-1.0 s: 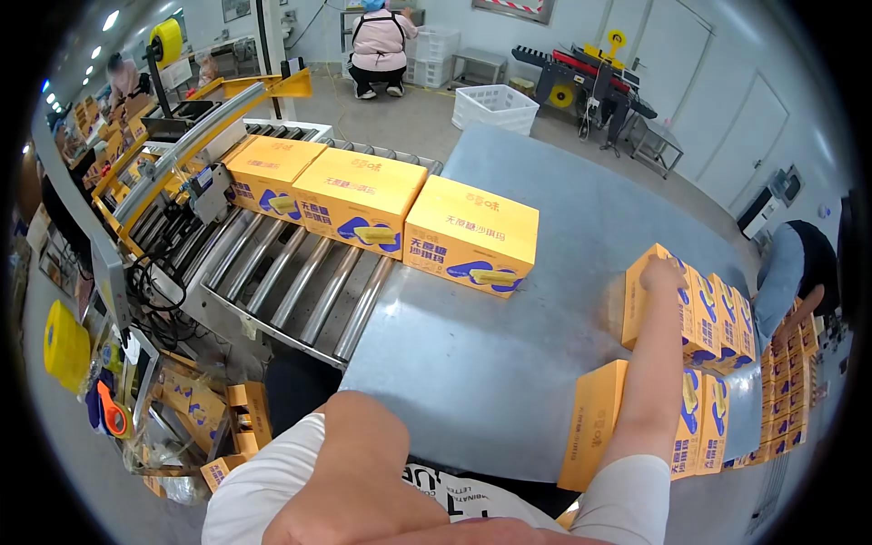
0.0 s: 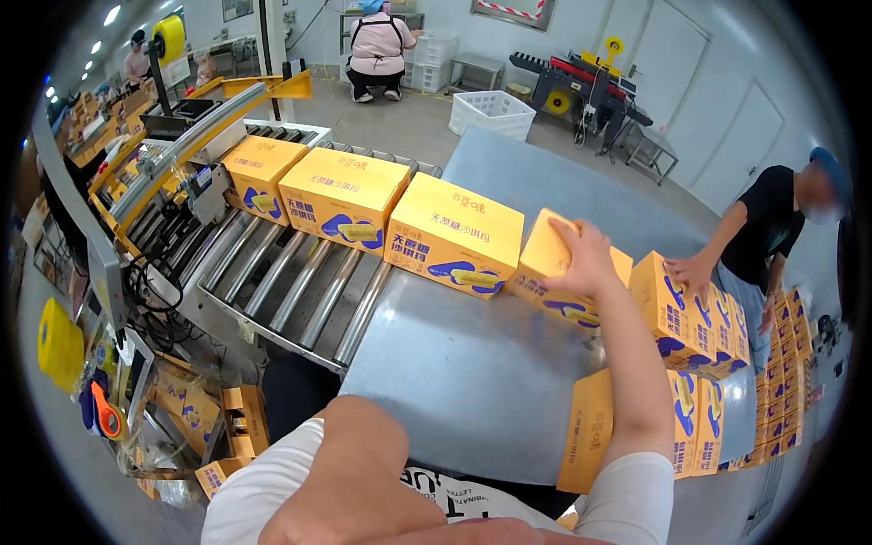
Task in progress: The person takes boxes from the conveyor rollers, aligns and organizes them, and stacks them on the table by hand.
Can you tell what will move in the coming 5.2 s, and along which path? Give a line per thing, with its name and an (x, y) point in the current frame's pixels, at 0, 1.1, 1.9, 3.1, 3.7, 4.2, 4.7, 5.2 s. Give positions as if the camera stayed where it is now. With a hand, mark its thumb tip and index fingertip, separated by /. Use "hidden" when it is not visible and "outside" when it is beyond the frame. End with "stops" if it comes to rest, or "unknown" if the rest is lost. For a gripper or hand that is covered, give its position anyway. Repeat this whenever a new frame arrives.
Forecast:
yellow snack carton: (570, 271) (716, 328) stops
yellow snack carton: (454, 236) (454, 236) (454, 236) (550, 272) (618, 310) (679, 322) stops
yellow snack carton: (343, 198) (343, 198) (343, 198) (343, 198) (343, 198) (343, 198) (562, 269) (598, 277)
right hand: (547, 283)/(558, 220) (627, 229)/(635, 217) (608, 346)/(615, 340) (538, 293)/(547, 230) (610, 299)/(615, 272) (656, 291)/(659, 272) (566, 265)/(578, 225) (574, 263)/(614, 219)

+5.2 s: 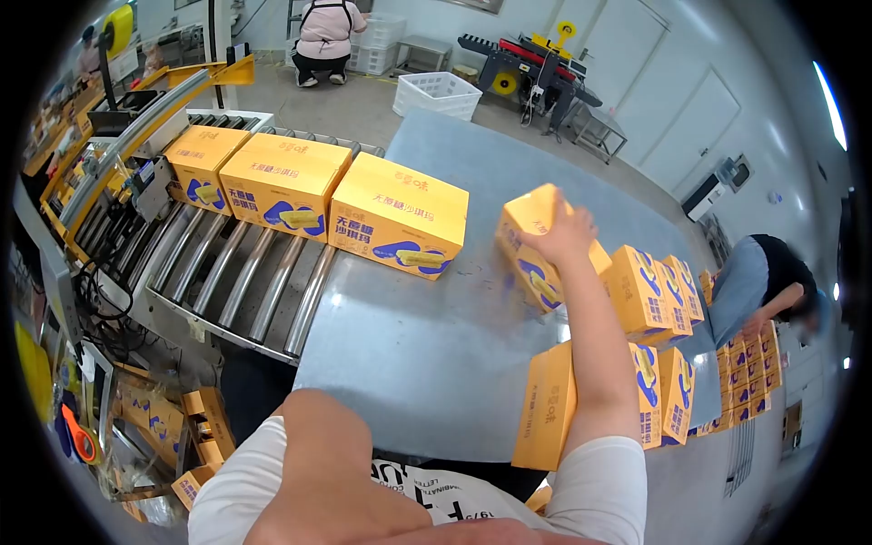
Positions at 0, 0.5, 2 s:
yellow snack carton: (548, 249) (556, 267) (619, 286)
yellow snack carton: (399, 215) (399, 215) (507, 253)
right hand: (522, 239)/(561, 194) (547, 252)/(568, 215) (496, 252)/(507, 208)

